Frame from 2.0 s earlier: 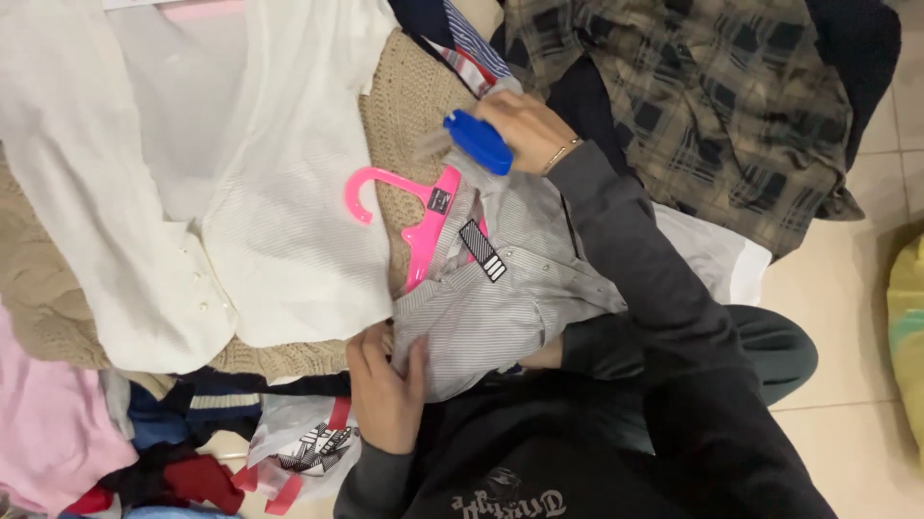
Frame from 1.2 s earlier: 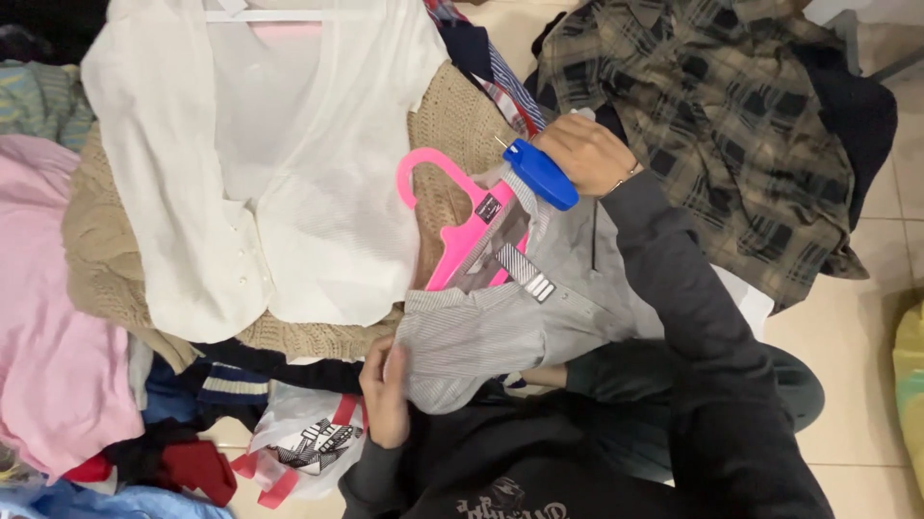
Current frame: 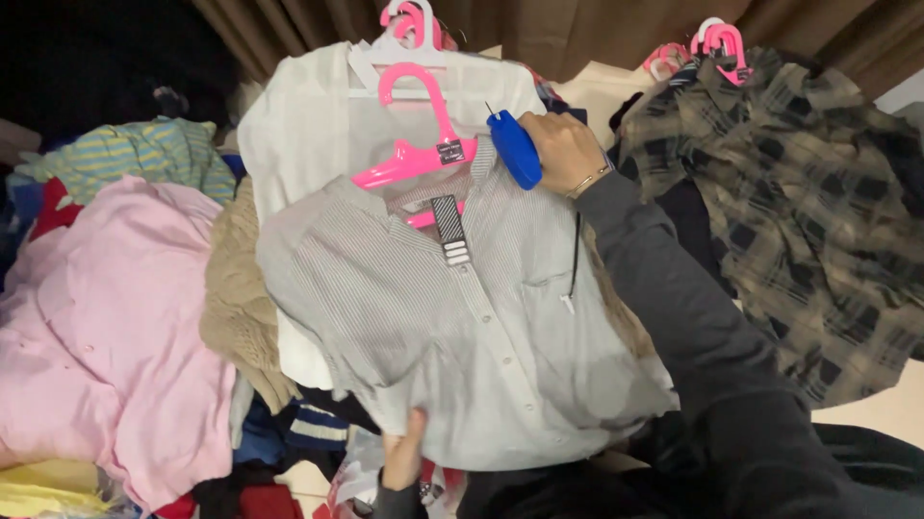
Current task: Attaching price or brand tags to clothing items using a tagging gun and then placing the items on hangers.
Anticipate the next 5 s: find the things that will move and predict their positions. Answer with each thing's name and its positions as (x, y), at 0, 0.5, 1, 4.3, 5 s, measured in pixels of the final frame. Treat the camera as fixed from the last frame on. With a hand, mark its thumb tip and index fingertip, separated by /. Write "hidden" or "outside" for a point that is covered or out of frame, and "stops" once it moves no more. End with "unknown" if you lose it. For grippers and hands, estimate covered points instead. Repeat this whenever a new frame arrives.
blue tagging gun: (514, 148) (471, 53) (426, 20) (720, 157) (697, 215)
gray striped shirt with pink hanger: (484, 324) (386, 246) (346, 194) (325, 180) (325, 180)
left hand: (419, 416)/(412, 394) (242, 285)/(234, 263) (213, 226)/(218, 205) (660, 219)/(632, 263) (495, 397)/(480, 390)
right hand: (518, 149)/(525, 127) (479, 70)/(488, 32) (435, 38)/(443, 6) (705, 164)/(728, 156) (692, 226)/(704, 210)

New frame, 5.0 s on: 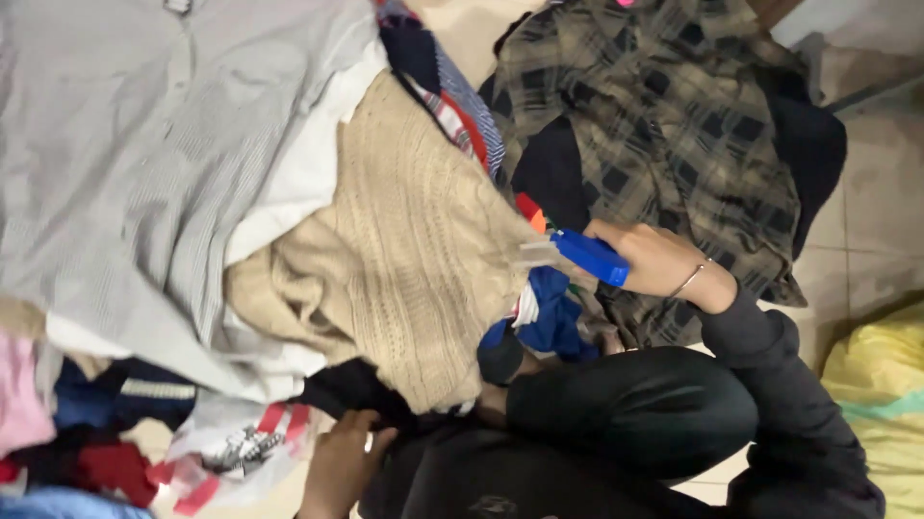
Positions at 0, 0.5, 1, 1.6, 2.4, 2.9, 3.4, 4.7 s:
blue tagging gun: (589, 257) (539, 298) (388, 391) (294, 456) (292, 450) (275, 436) (402, 403) (627, 377)
black and white striped tag: hidden hidden hidden hidden hidden (271, 474) (306, 431) (566, 345)
left hand: (390, 434)/(376, 423) (345, 484)/(326, 480) (299, 471)/(270, 448) (353, 458)/(327, 448) (280, 464)/(262, 466) (266, 503)/(262, 496) (301, 463)/(294, 435) (561, 366)/(564, 328)
right hand: (583, 271)/(596, 250) (535, 317)/(537, 289) (413, 400)/(364, 358) (325, 459)/(299, 440) (305, 470)/(298, 438) (268, 469)/(284, 435) (373, 414)/(360, 431) (610, 372)/(589, 377)

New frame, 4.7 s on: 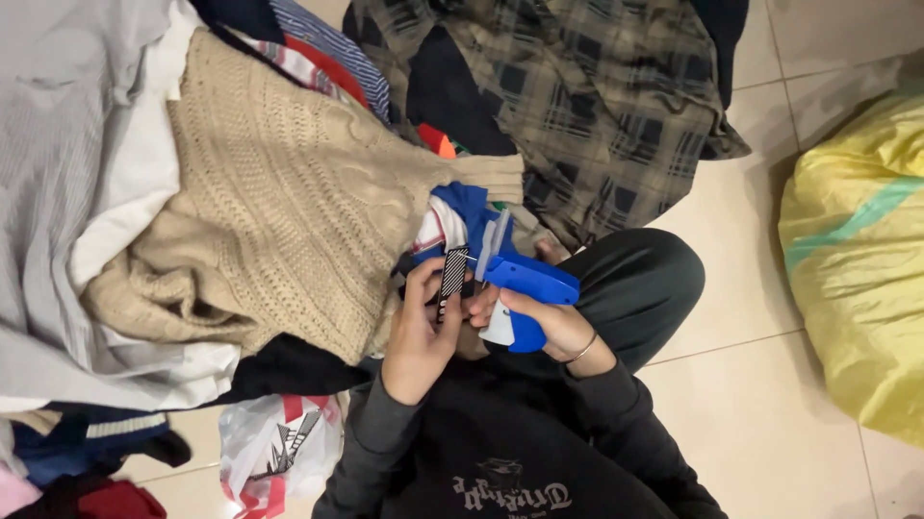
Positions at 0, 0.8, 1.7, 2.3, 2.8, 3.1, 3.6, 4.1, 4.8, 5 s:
blue tagging gun: (525, 288) (521, 246) (571, 82) outside (533, 19) (533, 27) (535, 42) (546, 90) (589, 165) (606, 206)
brown plaid shirt with pink hanger: (577, 94) (577, 94) (577, 94) (577, 94) (577, 94) (575, 62) (573, 68) (581, 64) (564, 108) (546, 148)
black and white striped tag: (453, 277) (473, 241) (539, 78) hidden hidden hidden hidden hidden hidden hidden
left hand: (455, 299)/(445, 260) (468, 266)/(482, 218) (447, 133)/(440, 102) outside outside outside outside outside (441, 176)/(432, 177) (421, 272)/(413, 266)
right hand: (505, 289)/(490, 300) (502, 236)/(494, 242) (545, 73)/(543, 90) outside outside/(520, 17) (527, 7)/(518, 24) (531, 24)/(523, 40) (538, 73)/(531, 90) (581, 144)/(571, 147) (594, 195)/(584, 180)

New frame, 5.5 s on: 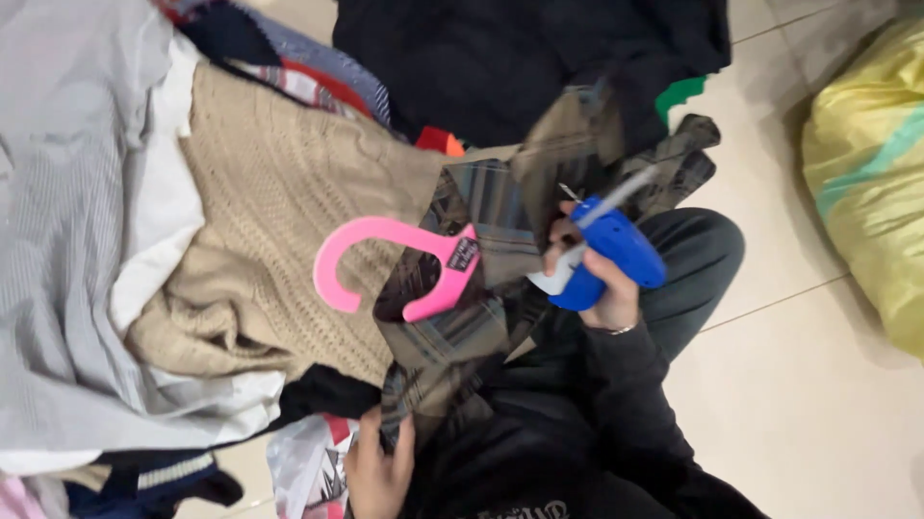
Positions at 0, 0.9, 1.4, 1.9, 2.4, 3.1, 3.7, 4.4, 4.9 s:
blue tagging gun: (609, 255) (480, 283) (481, 289) (483, 288) (481, 291) (475, 292) stops
brown plaid shirt with pink hanger: (513, 252) (520, 240) (526, 240) (525, 234) stops
black and white striped tag: hidden (447, 288) (443, 294) (444, 296) (446, 301) (441, 305) (433, 308) stops
left hand: (409, 424)/(389, 409) (411, 396)/(360, 374) (418, 268)/(411, 272) (412, 280)/(409, 282) (415, 280)/(410, 284) (415, 279)/(409, 284) (418, 279)/(417, 282) stops
right hand: (587, 258)/(568, 207) (464, 287)/(451, 295) (458, 293)/(452, 280) (463, 294)/(451, 286) (460, 302)/(449, 298) (455, 303)/(450, 308) (451, 305)/(444, 308) (443, 297)/(437, 309) (452, 295)/(450, 303)

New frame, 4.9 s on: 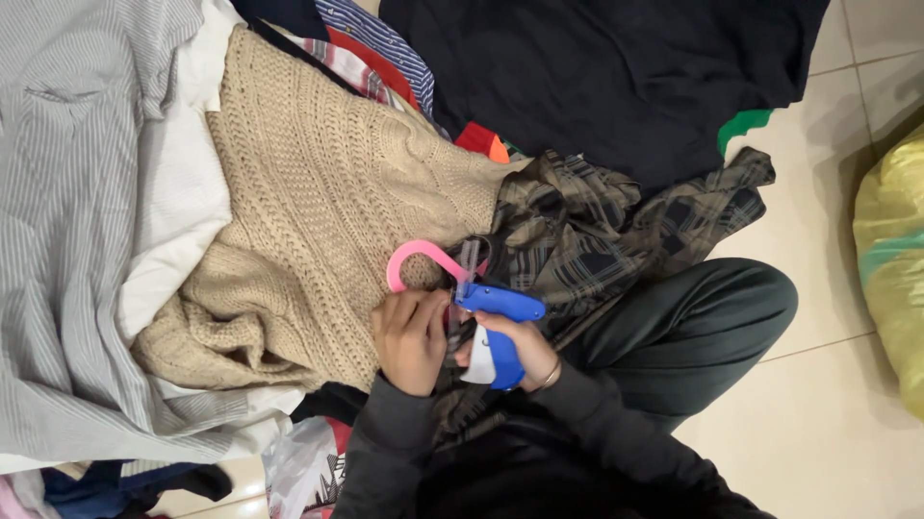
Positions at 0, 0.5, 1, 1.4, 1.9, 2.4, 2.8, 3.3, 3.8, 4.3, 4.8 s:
blue tagging gun: (498, 316) (488, 313) (489, 312) (490, 311) (491, 309) (501, 314) (505, 310) (503, 307) (531, 297) (461, 247) (423, 237)
black and white striped tag: (453, 326) hidden hidden hidden hidden (442, 291) (450, 307) (459, 325) (457, 326) (472, 308) (472, 308)
left hand: (449, 296)/(447, 300) (462, 308)/(452, 292) (455, 304)/(453, 292) (456, 299)/(450, 290) (449, 296)/(447, 293) (434, 291)/(433, 277) (441, 299)/(460, 279) (459, 295)/(455, 297) (456, 293)/(455, 294) (448, 307)/(441, 284) (415, 388)/(381, 355)
right hand: (479, 315)/(474, 321) (465, 302)/(461, 314) (457, 302)/(459, 309) (481, 294)/(468, 335) (475, 293)/(475, 338) (486, 300)/(486, 340) (485, 295)/(483, 335) (483, 290)/(477, 315) (514, 279)/(488, 312) (445, 260)/(455, 219) (416, 234)/(422, 214)

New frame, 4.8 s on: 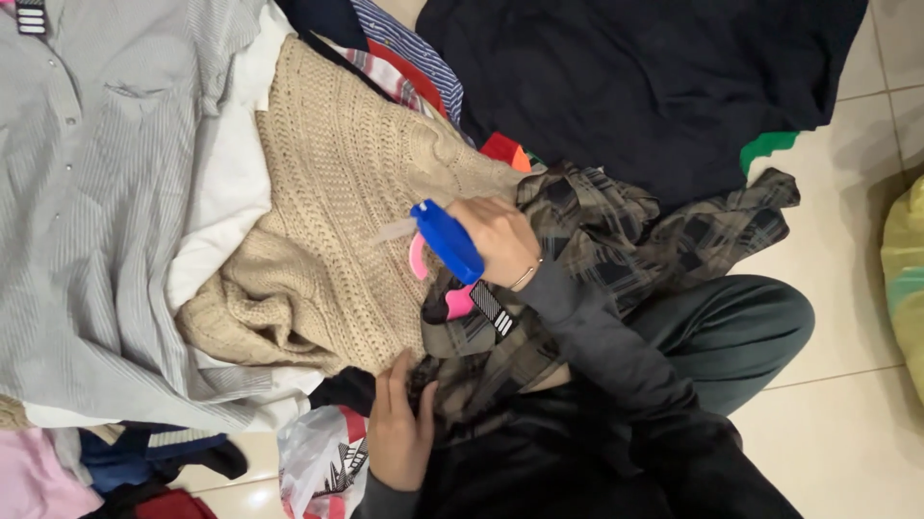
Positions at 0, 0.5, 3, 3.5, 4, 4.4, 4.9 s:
blue tagging gun: (449, 242) (477, 220) (127, 49) outside outside outside outside
brown plaid shirt with pink hanger: (570, 267) (527, 314) (182, 317) (171, 258) outside outside (8, 160)
black and white striped tag: (491, 308) (476, 293) outside outside outside outside outside
left hand: (433, 387)/(402, 352) (418, 397)/(407, 374) unknown
right hand: (443, 239)/(450, 220) (448, 226)/(471, 200) (126, 54)/(145, 16) outside outside outside outside

